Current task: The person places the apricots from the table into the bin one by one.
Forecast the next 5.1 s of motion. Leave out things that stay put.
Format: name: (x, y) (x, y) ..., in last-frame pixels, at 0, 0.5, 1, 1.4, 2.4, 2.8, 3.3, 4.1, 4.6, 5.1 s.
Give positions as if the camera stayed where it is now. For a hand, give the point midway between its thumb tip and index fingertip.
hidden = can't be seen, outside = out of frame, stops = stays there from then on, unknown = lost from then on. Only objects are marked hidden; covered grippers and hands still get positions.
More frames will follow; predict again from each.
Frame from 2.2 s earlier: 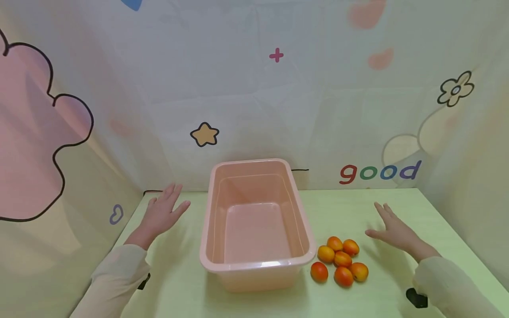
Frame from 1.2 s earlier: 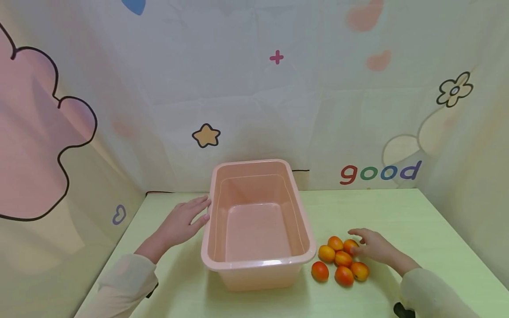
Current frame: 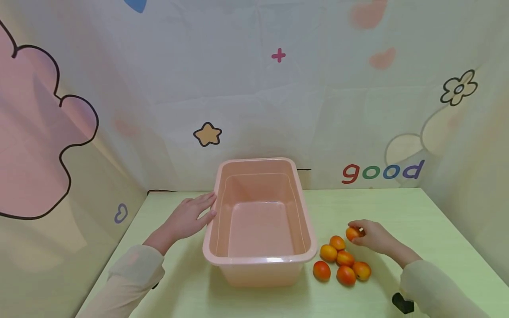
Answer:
orange-red apricot: (352, 234) (348, 221) (334, 199) (315, 182) (261, 185) (251, 193) (248, 211) (249, 223) (273, 239) (273, 239)
right hand: (345, 229) (341, 217) (329, 196) (313, 181) (262, 187) (253, 197) (250, 212) (252, 224) (246, 209) (264, 190)

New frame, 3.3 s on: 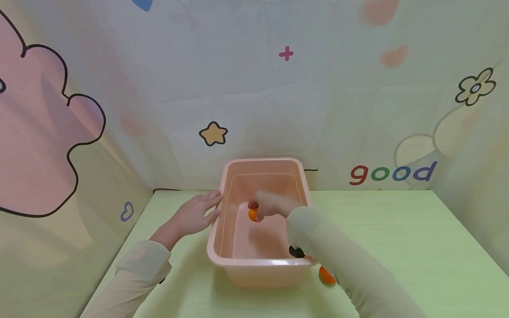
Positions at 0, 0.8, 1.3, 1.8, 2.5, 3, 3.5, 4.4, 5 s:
orange-red apricot: (254, 214) (256, 228) (266, 240) stops
orange apricot: (345, 246) (345, 246) (345, 246) (345, 246) (345, 246) (345, 246) (345, 246) (345, 244) (345, 225)
right hand: (255, 213) (257, 225) (251, 210) (270, 191) (316, 188) (331, 207) (335, 227) (338, 237) (338, 220)

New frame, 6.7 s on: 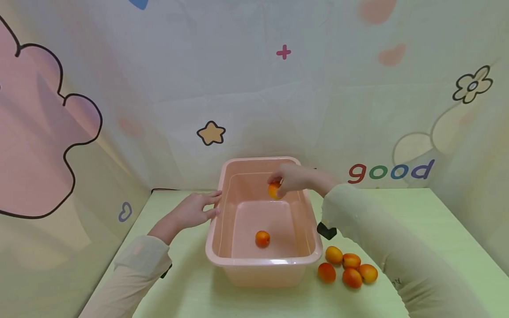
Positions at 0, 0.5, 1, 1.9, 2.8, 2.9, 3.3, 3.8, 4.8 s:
orange apricot: (275, 191) (256, 205) (247, 221) (247, 247) stops
right hand: (275, 190) (257, 203) (246, 218) (242, 227) (274, 192) (281, 191) (304, 192) (320, 214) (324, 244)

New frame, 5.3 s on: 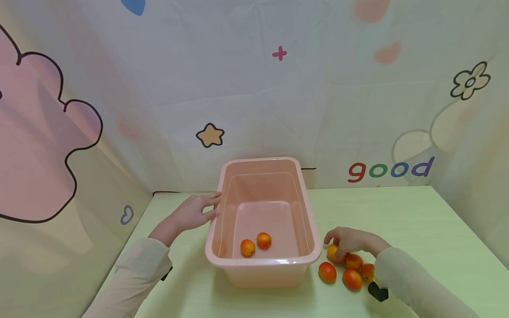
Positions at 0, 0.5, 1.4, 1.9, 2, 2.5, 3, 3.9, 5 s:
yellow-orange apricot: (335, 254) (339, 237) (326, 196) (299, 186) (293, 185) (265, 187) (254, 195) (244, 217) (245, 216)
right hand: (327, 246) (332, 233) (322, 194) (298, 185) (292, 185) (266, 185) (256, 196) (245, 214) (250, 183)

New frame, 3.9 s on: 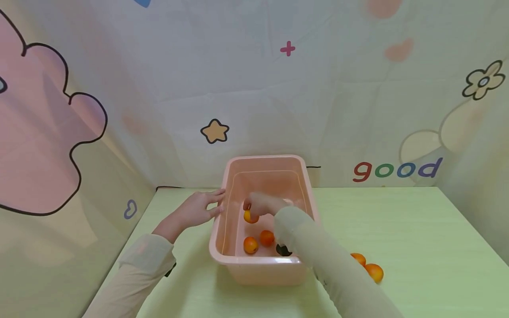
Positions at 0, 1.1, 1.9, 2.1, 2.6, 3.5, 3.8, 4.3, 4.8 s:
reddish apricot: (331, 273) (331, 273) (331, 273) (331, 273) (331, 273) (331, 273) (331, 275) (326, 271) (332, 251)
right hand: (249, 212) (255, 181) (310, 178) (318, 190) (322, 216) (321, 253) (323, 261) (323, 265) (327, 247)

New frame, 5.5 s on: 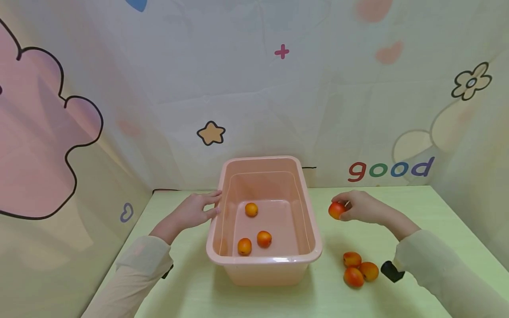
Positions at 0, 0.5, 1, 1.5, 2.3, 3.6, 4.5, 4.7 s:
reddish apricot: (336, 210) (323, 190) (302, 172) (279, 175) (260, 200) (248, 221) (256, 215) (256, 215)
right hand: (331, 207) (319, 190) (300, 174) (278, 179) (261, 202) (248, 220) (266, 183) (281, 181)

